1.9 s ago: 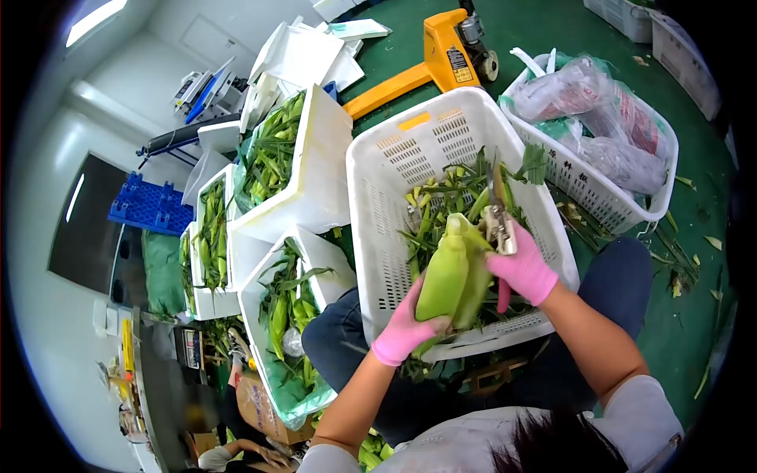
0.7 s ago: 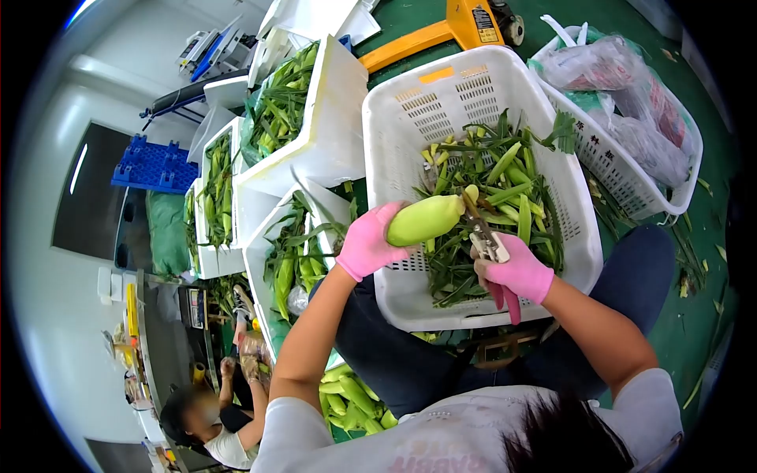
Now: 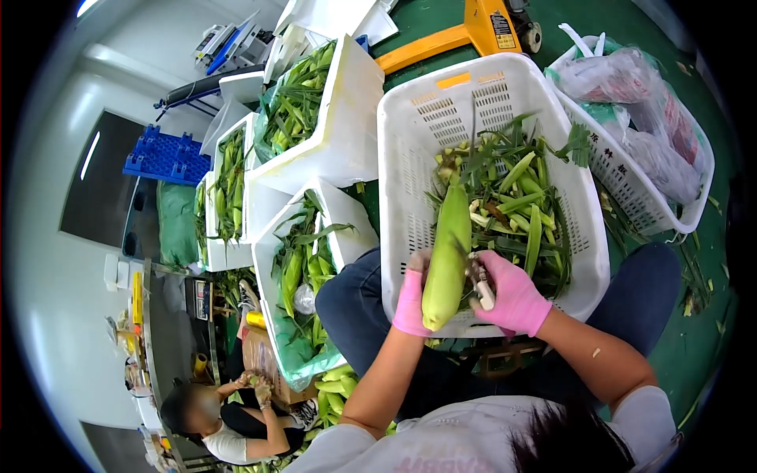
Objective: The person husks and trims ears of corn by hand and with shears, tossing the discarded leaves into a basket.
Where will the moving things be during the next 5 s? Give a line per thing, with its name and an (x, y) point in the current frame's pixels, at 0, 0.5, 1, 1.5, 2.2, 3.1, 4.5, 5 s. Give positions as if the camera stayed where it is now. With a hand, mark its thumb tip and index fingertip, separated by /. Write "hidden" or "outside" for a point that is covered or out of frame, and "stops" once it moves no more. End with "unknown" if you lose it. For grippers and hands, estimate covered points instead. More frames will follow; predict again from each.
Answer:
red-handled pruning shears: (480, 281) (489, 268) (481, 279) (487, 265) (471, 278) (509, 274) (506, 258) (490, 272)
ear of corn: (447, 258) (442, 268) (405, 275) (389, 328) hidden hidden hidden hidden
ear of corn: hidden hidden hidden hidden hidden (391, 227) (441, 253) (419, 234)
left hand: (420, 260)/(448, 249) (439, 306)/(425, 253) (401, 320)/(405, 259) (360, 352)/(406, 320) (289, 319)/(291, 315) (407, 257)/(379, 214) (431, 265)/(455, 248) (388, 235)/(392, 213)
right hand: (474, 299)/(475, 262) (475, 296)/(482, 255) (475, 310)/(469, 295) (484, 293)/(478, 283) (481, 252)/(469, 267) (485, 306)/(485, 246) (490, 291)/(488, 275) (466, 291)/(476, 265)

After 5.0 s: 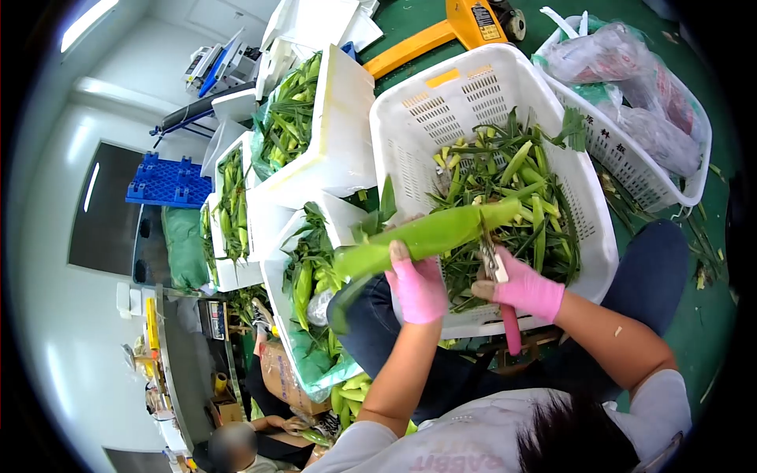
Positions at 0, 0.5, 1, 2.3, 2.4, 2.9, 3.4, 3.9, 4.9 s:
red-handled pruning shears: (496, 270) (475, 317) (504, 241) (551, 210) (555, 207) (522, 346) (530, 327) (531, 262) (486, 283)
ear of corn: (420, 239) (416, 267) (414, 311) (342, 408) (342, 430) hidden hidden hidden hidden
ear of corn: hidden hidden hidden hidden hidden hidden (298, 286) (403, 263) (404, 249)
left hand: (389, 243)/(392, 220) (383, 253)/(409, 240) (374, 292)/(434, 274) (319, 410)/(329, 392) (321, 429)/(333, 416) (298, 363)/(294, 358) (303, 300)/(312, 301) (415, 317)/(408, 256) (423, 275)/(383, 228)
right hand: (473, 291)/(481, 264) (474, 338)/(468, 310) (515, 216)/(499, 217) (528, 215)/(527, 206) (537, 223)/(534, 214) (490, 363)/(499, 358) (509, 354)/(516, 343) (496, 292)/(496, 237) (476, 320)/(466, 289)

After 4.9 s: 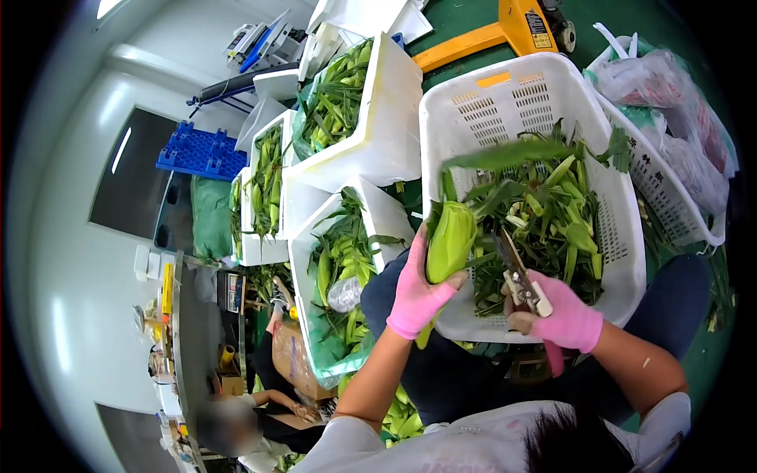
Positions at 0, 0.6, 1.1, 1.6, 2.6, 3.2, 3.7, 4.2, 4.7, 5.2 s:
red-handled pruning shears: (526, 291) (549, 260) (536, 264) (531, 258) (571, 224) hidden hidden hidden (540, 276) (513, 287)
ear of corn: (450, 246) (448, 231) (455, 236) (460, 246) (468, 280) (505, 249) (501, 253) (497, 258) (319, 378) hidden
left hand: (466, 275)/(430, 222) (456, 225)/(450, 202) (450, 227)/(443, 217) (441, 243)/(451, 226) (444, 269)/(475, 258) (519, 274)/(487, 245) unknown
right hand: (513, 327)/(506, 294) (536, 292)/(530, 277) (515, 281)/(520, 260) (513, 274)/(521, 244) (595, 191)/(574, 194) (527, 271)/(533, 243) unknown

